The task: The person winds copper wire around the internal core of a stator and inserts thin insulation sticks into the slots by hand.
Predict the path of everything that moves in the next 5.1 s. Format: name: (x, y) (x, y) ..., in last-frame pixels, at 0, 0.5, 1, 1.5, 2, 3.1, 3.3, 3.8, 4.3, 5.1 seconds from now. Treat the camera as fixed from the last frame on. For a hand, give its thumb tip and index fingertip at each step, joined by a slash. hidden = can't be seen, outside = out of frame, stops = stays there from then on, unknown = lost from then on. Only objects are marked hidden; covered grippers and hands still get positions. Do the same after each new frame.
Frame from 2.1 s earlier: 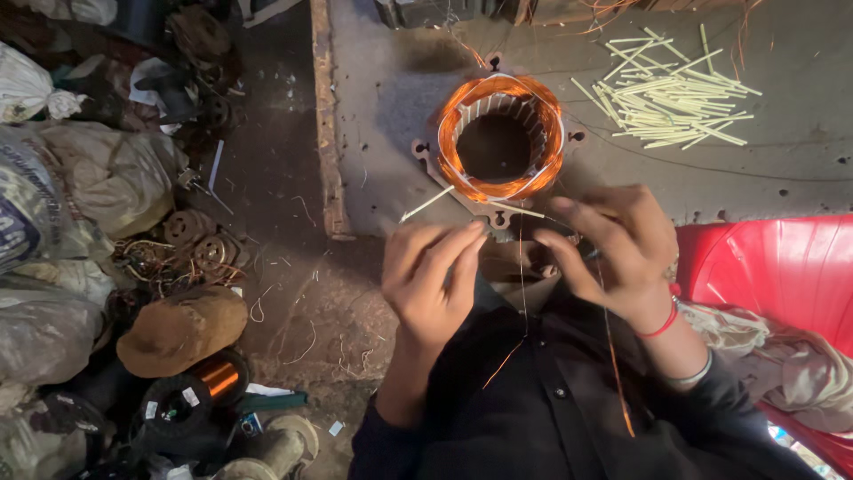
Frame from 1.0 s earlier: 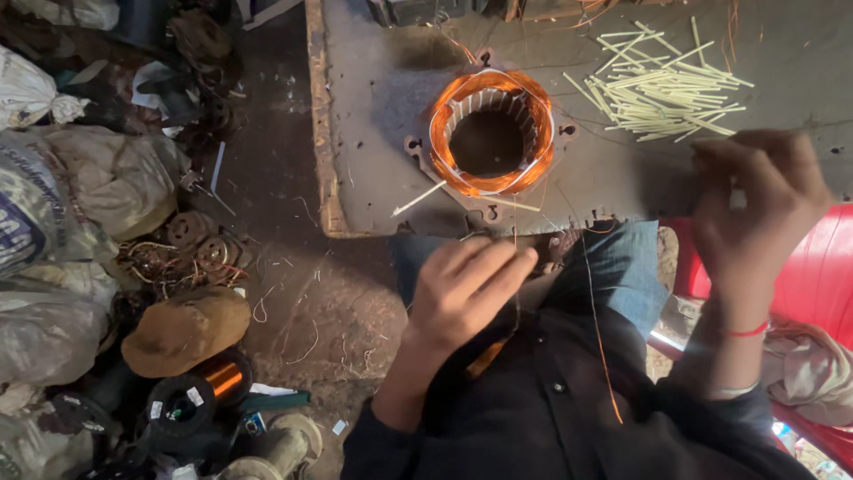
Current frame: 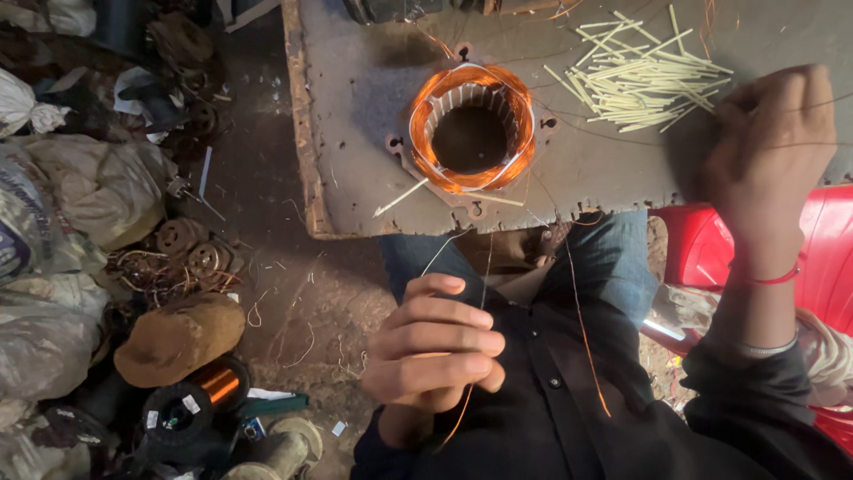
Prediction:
thin pale yellow insulation sleeve: hidden (698, 120) (658, 254) (606, 268) (610, 272) (591, 284) (612, 277) (612, 290) (566, 299) (556, 312)
left hand: (503, 382)/(478, 363) (462, 409)/(437, 373) (546, 294)/(534, 283) (554, 290)/(547, 283) (555, 292)/(551, 278) (561, 301)/(525, 285) (553, 315)/(526, 297) (559, 310)/(531, 287) (535, 290)/(527, 290) (540, 297)/(520, 292)
right hand: (740, 132)/(748, 129) (725, 134)/(727, 128) (661, 269)/(649, 269) (608, 280)/(599, 273) (608, 280)/(600, 277) (604, 295)/(588, 291) (616, 290)/(600, 287) (614, 305)/(598, 296) (566, 307)/(555, 291) (555, 322)/(574, 292)

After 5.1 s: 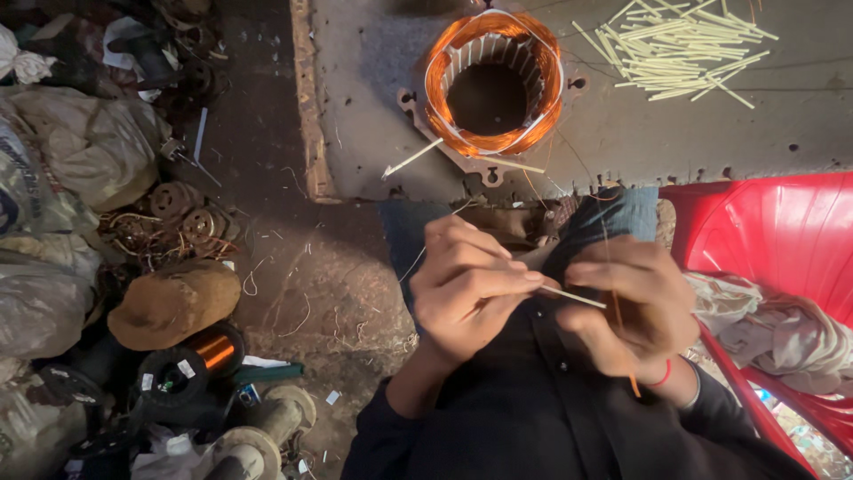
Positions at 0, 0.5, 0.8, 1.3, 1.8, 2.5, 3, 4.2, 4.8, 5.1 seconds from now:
stator with copper windings: (492, 87) (492, 87) (492, 87) (492, 87) (492, 87) (492, 87) (492, 87) (492, 87) (503, 74) (509, 78)
thin pale yellow insulation sleeve: (570, 295) (603, 324) (715, 417) (676, 329) (594, 309) (560, 250) (523, 205) hidden hidden hidden
left hand: (553, 279)/(533, 273) (573, 275)/(570, 263) (688, 398)/(693, 367) (605, 293)/(613, 277) (576, 271)/(571, 271) (583, 284)/(597, 298) (526, 227)/(510, 222) (535, 199)/(558, 177) (552, 167)/(584, 129) (560, 155)/(584, 139)
right hand: (567, 305)/(589, 275) (565, 298)/(596, 290) (637, 406)/(673, 371) (631, 317)/(661, 298) (627, 355)/(634, 331) (631, 413)/(626, 393) (690, 224)/(681, 170) (596, 270)/(598, 254) (635, 236)/(640, 232) (685, 246)/(679, 235)

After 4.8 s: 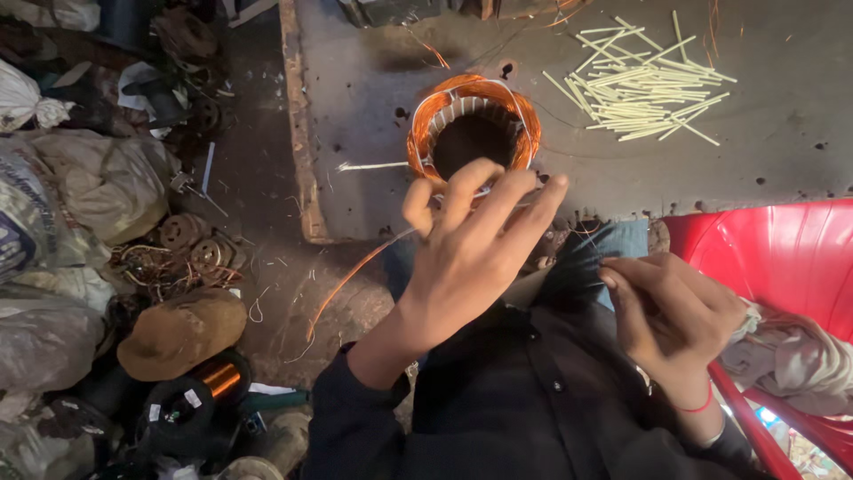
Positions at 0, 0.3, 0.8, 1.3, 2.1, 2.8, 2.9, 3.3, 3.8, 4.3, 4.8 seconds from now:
left hand: (529, 209)/(555, 177) (537, 197)/(557, 183) (535, 194)/(543, 183) (549, 208)/(543, 196) (530, 194)/(543, 186) (529, 191)/(542, 180) (534, 188)/(541, 183) (536, 193)/(544, 180) (542, 196)/(545, 180) (542, 200)/(549, 183) (542, 188)/(550, 182)
right hand: (613, 268)/(618, 265) (661, 277)/(655, 267) (566, 226)/(573, 200) (576, 206)/(580, 203) (575, 204)/(588, 207) (569, 205)/(577, 200) (570, 195)/(582, 196) (570, 207)/(575, 202) (566, 198)/(573, 199) (722, 266)/(751, 240) (585, 216)/(597, 213)

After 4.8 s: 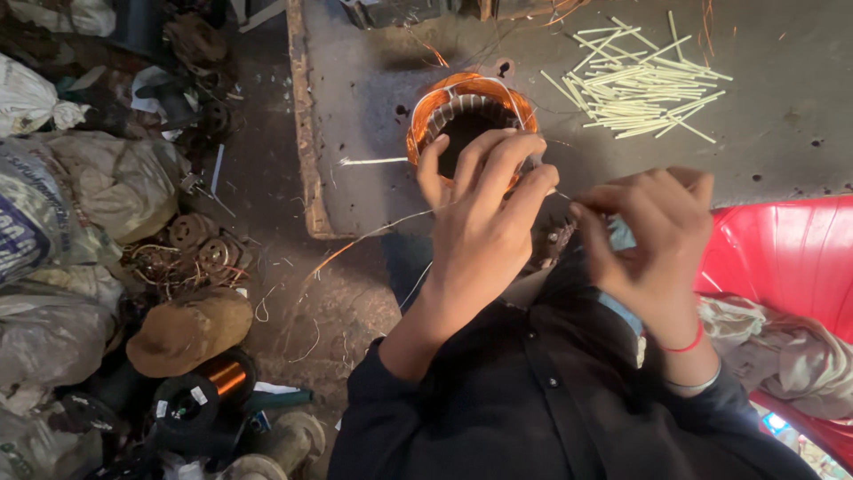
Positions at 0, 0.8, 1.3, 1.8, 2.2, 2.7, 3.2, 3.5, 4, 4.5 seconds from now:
stator with copper windings: (472, 136) (480, 139) (473, 141) (474, 136) (474, 143) (471, 145) (469, 145) (470, 145) (469, 150) (470, 156)
left hand: (540, 183)/(547, 177) (542, 187)/(553, 177) (536, 188)/(551, 178) (542, 187)/(553, 179) (533, 193)/(552, 180) (542, 192)/(556, 184) (539, 198)/(553, 189) (544, 197)/(555, 191) stops
right hand: (583, 211)/(594, 209) (575, 204)/(576, 194) (579, 207)/(575, 204) (582, 207)/(589, 209) (571, 217)/(575, 208) (574, 214)/(578, 212) (575, 214)/(580, 211) (582, 213)/(577, 210) (582, 221)/(584, 216) (574, 254)/(570, 246)

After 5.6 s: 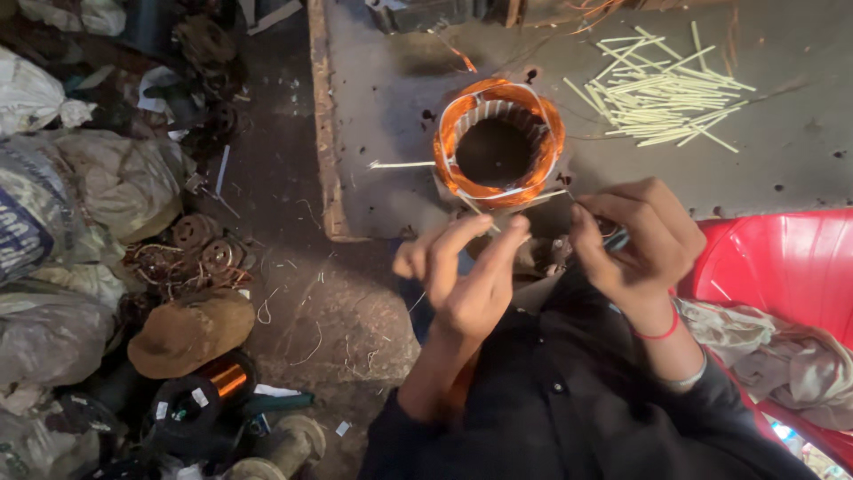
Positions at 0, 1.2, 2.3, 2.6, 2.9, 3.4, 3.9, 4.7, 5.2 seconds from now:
thin pale yellow insulation sleeve: hidden (786, 187) (680, 332) (670, 325) (660, 313) (643, 310) (693, 368) (721, 409) (689, 363)
left hand: (517, 238)/(514, 225) (512, 349)/(506, 350) (590, 321)/(593, 320) (583, 325)/(590, 315) (598, 329)/(591, 312) (575, 320)/(566, 307) (622, 374)/(617, 373) (637, 396)/(652, 393) (604, 314)/(605, 312)
right hand: (579, 203)/(594, 198) (769, 212)/(768, 217) (681, 339)/(681, 317) (667, 332)/(668, 317) (658, 328)/(639, 307) (645, 319)/(634, 299) (668, 380)/(665, 355) (687, 380)/(699, 359) (682, 324)/(689, 298)

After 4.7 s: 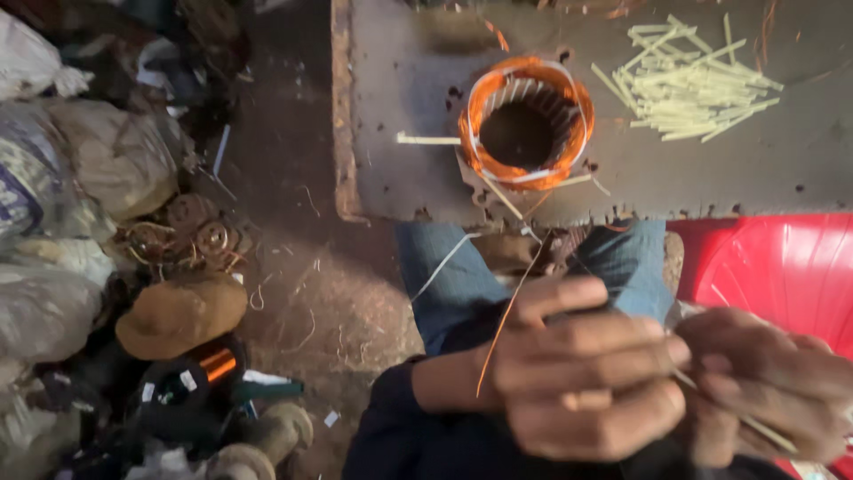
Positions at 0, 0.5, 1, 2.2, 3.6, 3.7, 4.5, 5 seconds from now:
stator with copper windings: (525, 125) (525, 125) (525, 125) (525, 125) (548, 117) (548, 117) (543, 120) (538, 120)
thin pale yellow insulation sleeve: (733, 411) (706, 364) (590, 315) hidden hidden hidden hidden hidden
left hand: (656, 397)/(675, 396) (623, 312)/(629, 310) (563, 284)/(563, 278) (531, 198)/(525, 178) (598, 191)/(603, 181) (593, 185)/(596, 187) (578, 205)/(599, 179) (566, 195)/(590, 190)
right hand: (698, 381)/(712, 360) (700, 324)/(709, 298) (662, 397)/(659, 372) (596, 335)/(586, 304) (668, 271)/(673, 269) (682, 243)/(686, 249) (603, 203)/(618, 204) (607, 216)/(619, 205)

